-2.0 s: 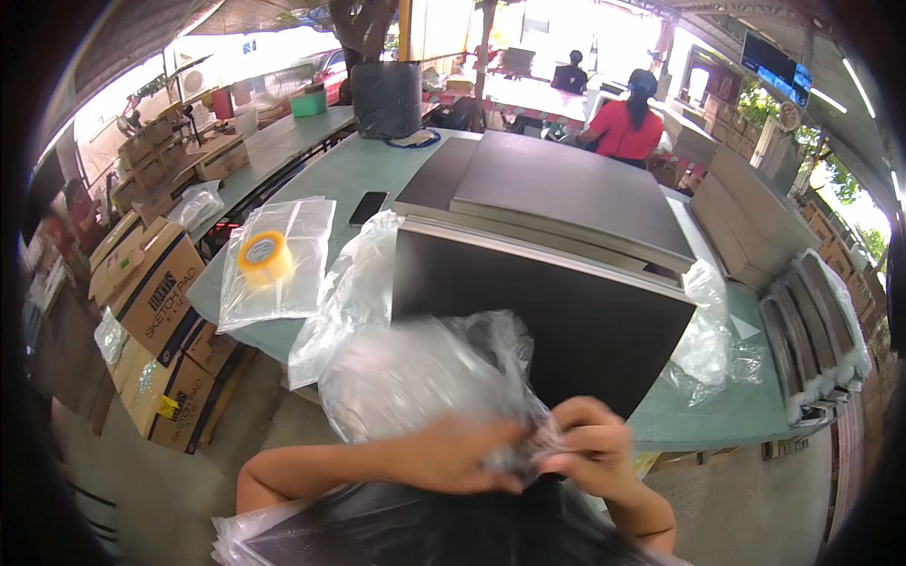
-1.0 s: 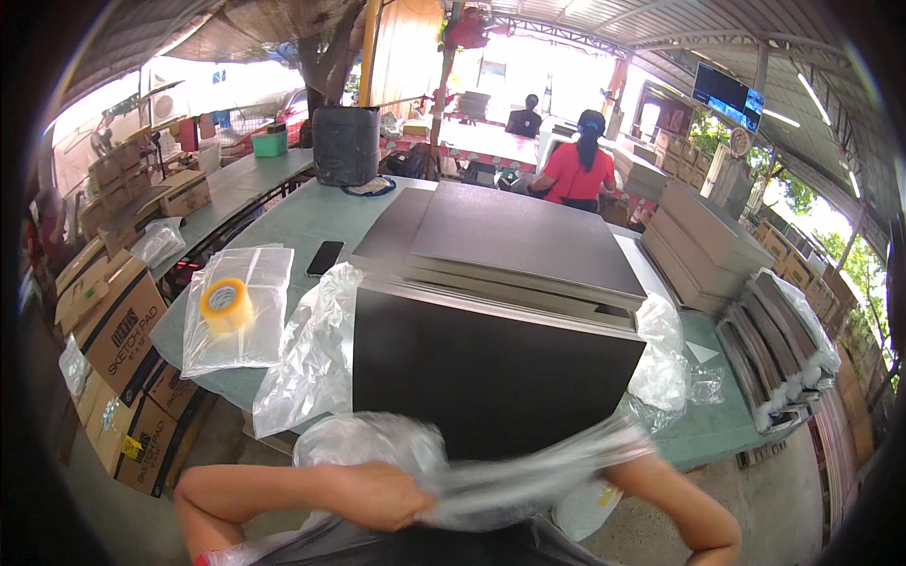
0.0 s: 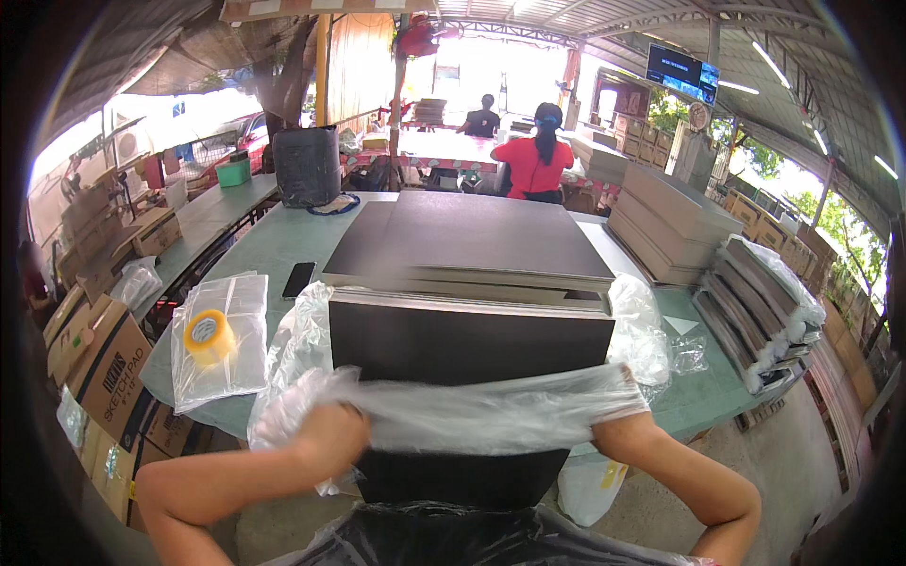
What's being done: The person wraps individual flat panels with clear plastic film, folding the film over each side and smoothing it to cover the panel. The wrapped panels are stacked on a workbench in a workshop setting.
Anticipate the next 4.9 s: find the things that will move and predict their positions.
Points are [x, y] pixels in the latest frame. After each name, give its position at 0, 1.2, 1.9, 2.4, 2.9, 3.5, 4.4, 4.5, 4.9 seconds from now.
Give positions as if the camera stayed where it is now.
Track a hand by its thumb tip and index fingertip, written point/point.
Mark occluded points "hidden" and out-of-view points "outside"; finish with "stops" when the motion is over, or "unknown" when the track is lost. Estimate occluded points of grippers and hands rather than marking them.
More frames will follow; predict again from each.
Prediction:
black and white flat panel: [467, 396] [453, 424] [460, 434] [457, 530] outside [466, 543] stops
clear plastic bag: [474, 413] [457, 385] [461, 434] [457, 530] outside [466, 543] stops
clear plastic bag: hidden hidden hidden hidden [313, 476] [463, 451] [439, 474] [452, 477] [393, 460]
left hand: [397, 504]/[392, 489] [312, 367]/[336, 319] [346, 498]/[352, 490] [357, 523]/[358, 519] [416, 549]/[426, 535] [441, 450]/[441, 421] [446, 470]/[449, 455] [424, 462]/[426, 451] [320, 411]/[323, 405]
right hand: [589, 420]/[583, 392] [653, 378]/[641, 347] [546, 518]/[539, 513] [545, 521]/[544, 521] [506, 553]/[495, 537] [469, 468]/[464, 437] [511, 444]/[510, 455] [534, 430]/[530, 443] [525, 444]/[538, 443]

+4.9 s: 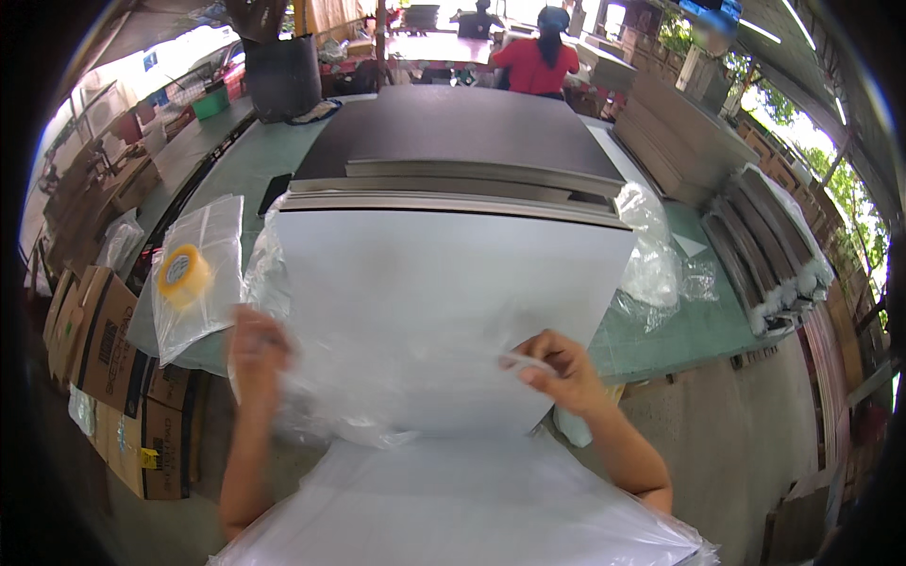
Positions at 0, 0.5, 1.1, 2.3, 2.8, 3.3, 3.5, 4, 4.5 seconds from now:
clear plastic bag: [375, 389] [402, 410] [430, 399] [424, 396] [485, 409] [479, 398] [427, 444] [449, 369] [422, 383]
left hand: [282, 346]/[285, 338] [450, 383]/[445, 379] [416, 355]/[412, 347] [326, 360]/[318, 363] [463, 433]/[468, 418] [380, 410]/[396, 403] [328, 485]/[361, 481] [350, 402]/[356, 396] [300, 333]/[296, 327]
right hand: [520, 374]/[536, 372] [490, 386]/[511, 377] [499, 408]/[505, 396] [565, 351]/[571, 373] [505, 422]/[498, 378] [580, 400]/[526, 412] [537, 461]/[536, 456] [612, 381]/[629, 365] [604, 486]/[611, 468]

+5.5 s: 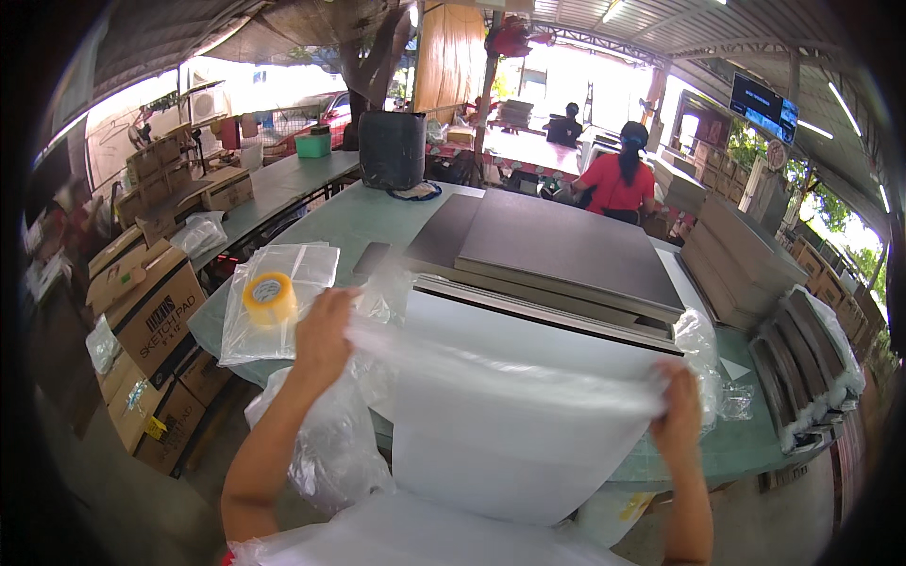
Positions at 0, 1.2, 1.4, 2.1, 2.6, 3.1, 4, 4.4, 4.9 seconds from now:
black and white flat panel: [517, 410] [505, 502] [496, 533] outside outside [503, 549] stops
clear plastic bag: [495, 371] [506, 502] [496, 532] outside outside [503, 549] stops
clear plastic bag: hidden hidden hidden hidden [346, 474] [462, 475] [475, 486] [483, 471] [451, 488]
left hand: [337, 333]/[355, 297] [391, 504]/[399, 496] [389, 509]/[395, 501] [392, 489]/[388, 479] [434, 540]/[428, 534] [505, 451]/[505, 426] [512, 476]/[491, 474] [414, 467]/[409, 469] [346, 413]/[345, 403]
right hand: [660, 414]/[650, 376] [571, 519]/[572, 515] [578, 518]/[578, 514] [577, 525]/[572, 521] [535, 559]/[521, 548] [498, 485]/[491, 470] [551, 465]/[536, 466] [625, 436]/[619, 442] [574, 462]/[567, 464]

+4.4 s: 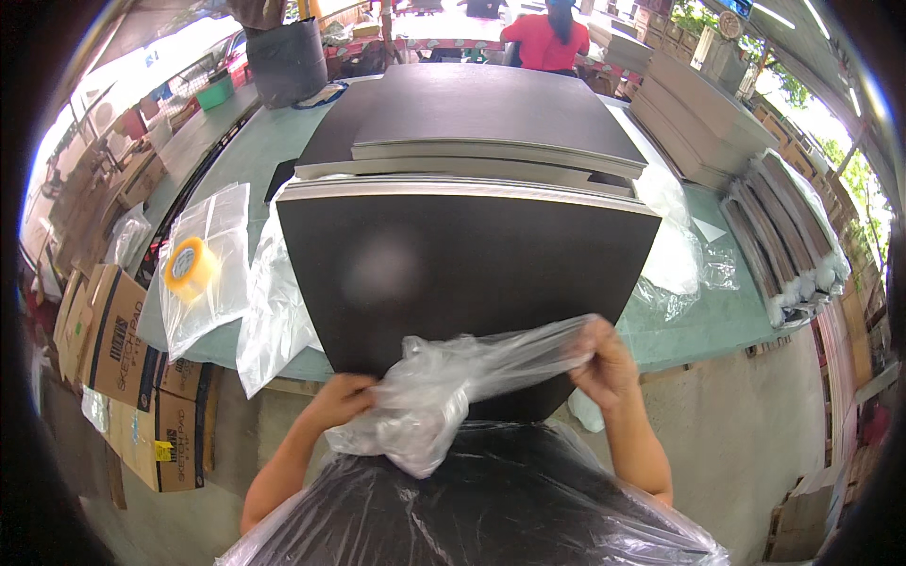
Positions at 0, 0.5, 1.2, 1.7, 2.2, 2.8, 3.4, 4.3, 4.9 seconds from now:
black and white flat panel: [464, 297] [464, 297] [464, 297] [464, 297] [464, 297] [464, 297] [464, 297] [469, 369] [474, 449]
clear plastic bag: [446, 389] [417, 418] [434, 433] [489, 396] [503, 384] [485, 356] [383, 337] [466, 328] [473, 455]
left hand: [373, 402]/[370, 404] [273, 374]/[269, 362] [445, 384]/[445, 402] [367, 441]/[377, 431] [406, 477]/[408, 457] [339, 402]/[335, 389] [215, 319]/[210, 309] [222, 346]/[234, 280] [372, 450]/[374, 436]
right hand: [601, 330]/[595, 338] [541, 374]/[534, 375] [491, 471]/[483, 465] [593, 390]/[600, 375] [631, 338]/[626, 301] [611, 359]/[598, 322] [635, 319]/[632, 283] [711, 304]/[701, 286] [551, 418]/[550, 423]

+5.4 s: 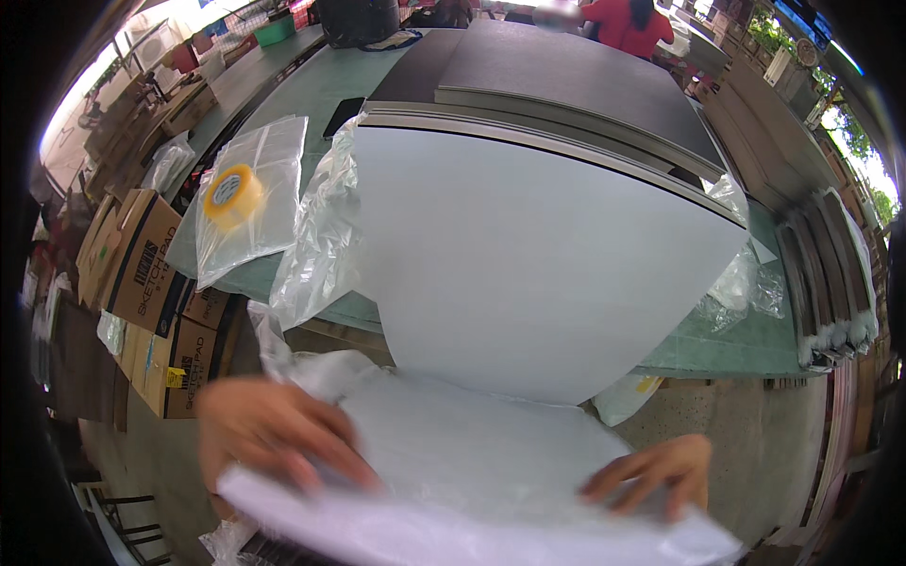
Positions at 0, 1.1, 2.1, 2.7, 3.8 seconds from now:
black and white flat panel: [481, 474] [493, 496] stops
clear plastic bag: [481, 481] [493, 496] stops
clear plastic bag: [311, 365] [462, 354] [497, 396] [585, 382] [549, 353]
left hand: [334, 457]/[379, 445] [462, 313]/[449, 319] [523, 374]/[509, 364] [528, 426]/[526, 402] [414, 337]/[418, 291]
right hand: [654, 516]/[598, 506] [560, 374]/[561, 354] [549, 343]/[541, 360] [626, 408]/[634, 374] [648, 411]/[644, 388]

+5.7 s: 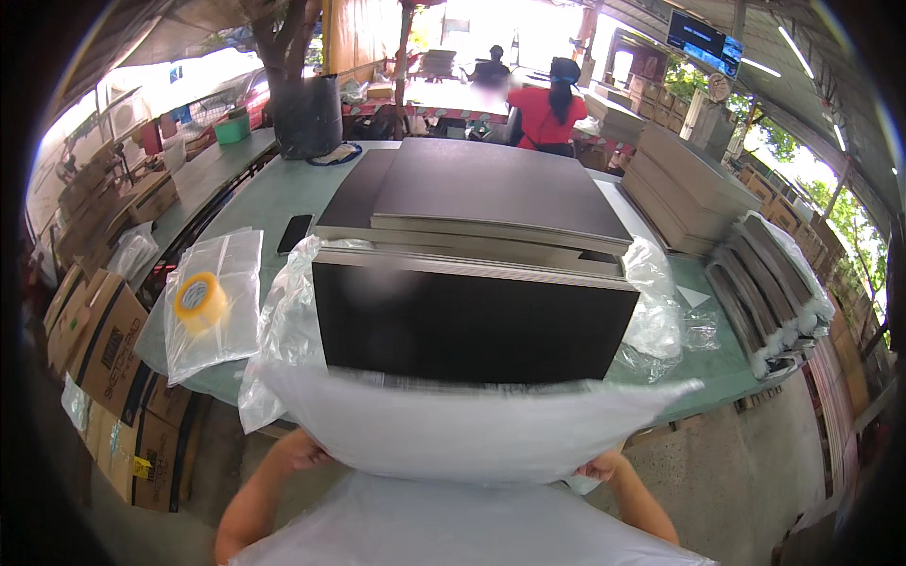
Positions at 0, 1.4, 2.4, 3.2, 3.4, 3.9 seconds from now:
black and white flat panel: [467, 424] [438, 540] [418, 538] [415, 535] [422, 545] [422, 545]
clear plastic bag: [467, 424] [437, 540] [405, 543] [402, 539] [422, 545] [422, 545]
clear plastic bag: [283, 325] [283, 325] [277, 337] [100, 290] [328, 407] [473, 426]
left hand: [330, 443]/[340, 436] [374, 559]/[411, 547] [320, 275]/[319, 281] [217, 221]/[214, 185] [374, 455]/[378, 439] [394, 392]/[396, 402]
right hand: [576, 449]/[569, 446] [565, 499]/[550, 495] [513, 490]/[513, 488] [511, 492]/[512, 487] [511, 485]/[504, 468] [548, 415]/[520, 413]

